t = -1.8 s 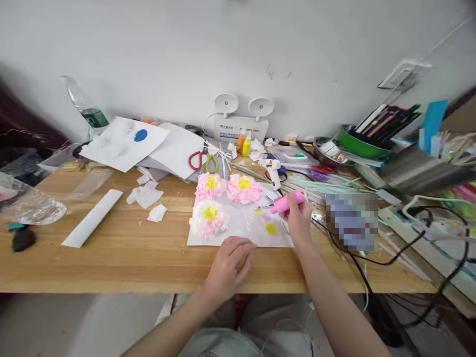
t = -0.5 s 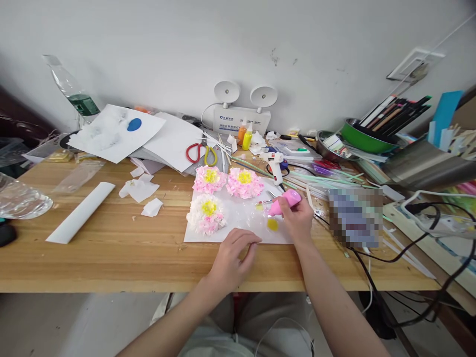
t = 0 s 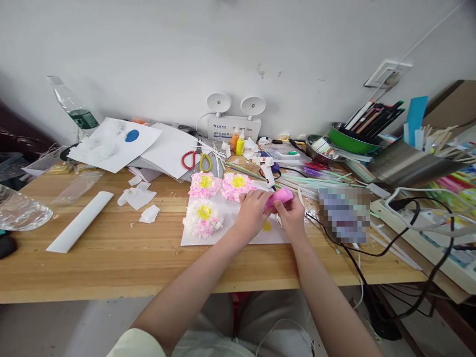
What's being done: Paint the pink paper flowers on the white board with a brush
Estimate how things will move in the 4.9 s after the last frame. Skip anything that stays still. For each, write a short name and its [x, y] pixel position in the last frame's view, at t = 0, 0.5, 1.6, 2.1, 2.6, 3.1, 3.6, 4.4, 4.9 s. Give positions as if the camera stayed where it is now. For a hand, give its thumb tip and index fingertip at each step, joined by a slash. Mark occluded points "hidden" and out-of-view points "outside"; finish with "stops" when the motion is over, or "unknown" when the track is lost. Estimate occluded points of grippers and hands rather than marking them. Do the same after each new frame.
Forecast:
right hand: [276, 199]/[278, 194] [274, 198]/[271, 194] [273, 199]/[269, 195] [272, 200]/[270, 194] [268, 202]/[271, 198] stops

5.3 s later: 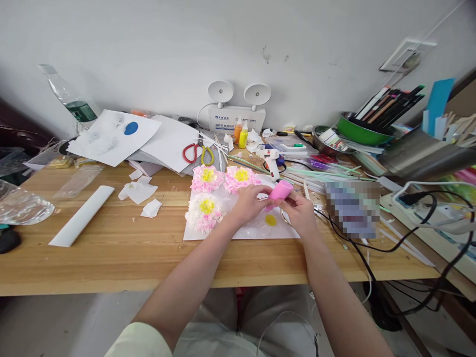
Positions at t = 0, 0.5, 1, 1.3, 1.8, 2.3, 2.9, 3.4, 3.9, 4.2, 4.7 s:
left hand: [276, 198]/[276, 196] [273, 193]/[276, 190] [260, 187]/[273, 184] [260, 189]/[272, 184] [260, 191]/[272, 187] [263, 198]/[278, 190] [260, 196]/[276, 185] stops
right hand: [274, 199]/[276, 195] [282, 193]/[280, 190] [292, 188]/[289, 191] [282, 196]/[282, 191] [282, 196]/[281, 193] [282, 192]/[283, 191] [281, 190]/[285, 193] [285, 189]/[283, 196] stops

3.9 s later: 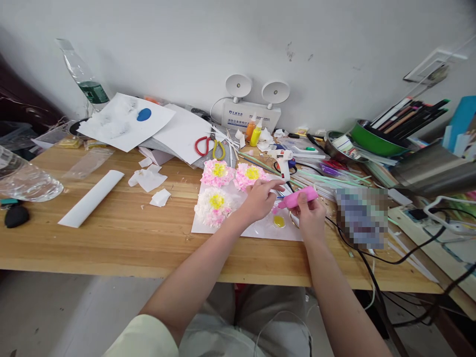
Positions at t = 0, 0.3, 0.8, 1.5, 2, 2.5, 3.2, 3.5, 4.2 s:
left hand: [272, 194]/[287, 184] [271, 195]/[287, 184] [269, 195]/[286, 184] [271, 199]/[289, 190] [261, 198]/[282, 193] [204, 261]/[221, 253] [207, 259]/[221, 252] stops
right hand: [298, 192]/[295, 200] [299, 192]/[296, 200] [298, 194]/[294, 200] [298, 193]/[295, 200] [298, 196]/[303, 192] [304, 193]/[307, 192] [299, 194]/[305, 191] [300, 195]/[305, 191] [304, 197]/[306, 196]

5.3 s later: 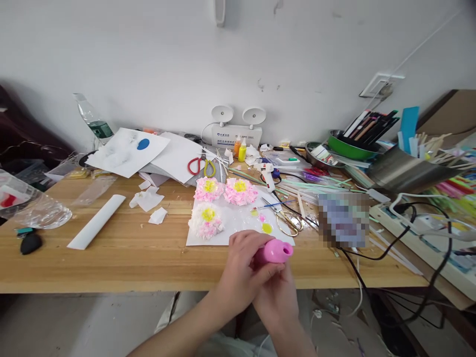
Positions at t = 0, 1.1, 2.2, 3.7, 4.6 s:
pink paint bottle: [274, 253] [227, 256] [229, 234] [248, 260] [252, 252]
translucent nozzle cap: hidden hidden [259, 194] [267, 237] [281, 242]
left hand: [284, 266]/[277, 243] [231, 270]/[232, 246] [234, 243]/[235, 224] [258, 271]/[257, 250] [262, 260]/[260, 248]
right hand: [279, 249]/[262, 245] [232, 168]/[235, 163] [253, 201]/[249, 193] [258, 250]/[249, 211] [280, 247]/[271, 230]

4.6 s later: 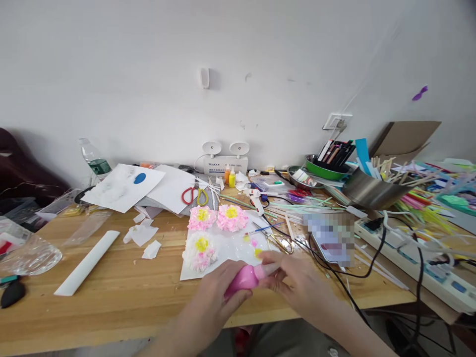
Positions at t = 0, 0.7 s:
pink paint bottle: [242, 281] [230, 178]
translucent nozzle cap: [268, 269] [232, 171]
left hand: [252, 289]/[251, 276] [232, 182]/[229, 179]
right hand: [267, 273]/[259, 257] [297, 263]/[294, 259]

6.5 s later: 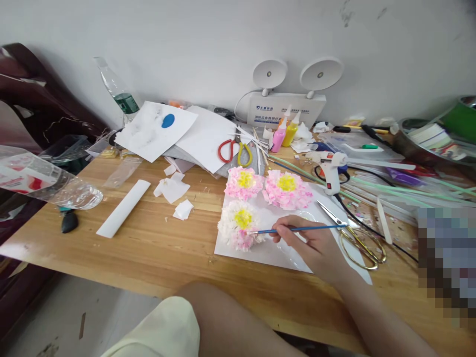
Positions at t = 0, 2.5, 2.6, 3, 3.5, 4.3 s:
blue paintbrush: [297, 229] [317, 231] [305, 239] [339, 238] outside outside
right hand: [283, 225]/[278, 236] [291, 233]/[285, 236] [289, 238]/[284, 241] [317, 236]/[307, 238] outside/[460, 273] outside/[436, 281]

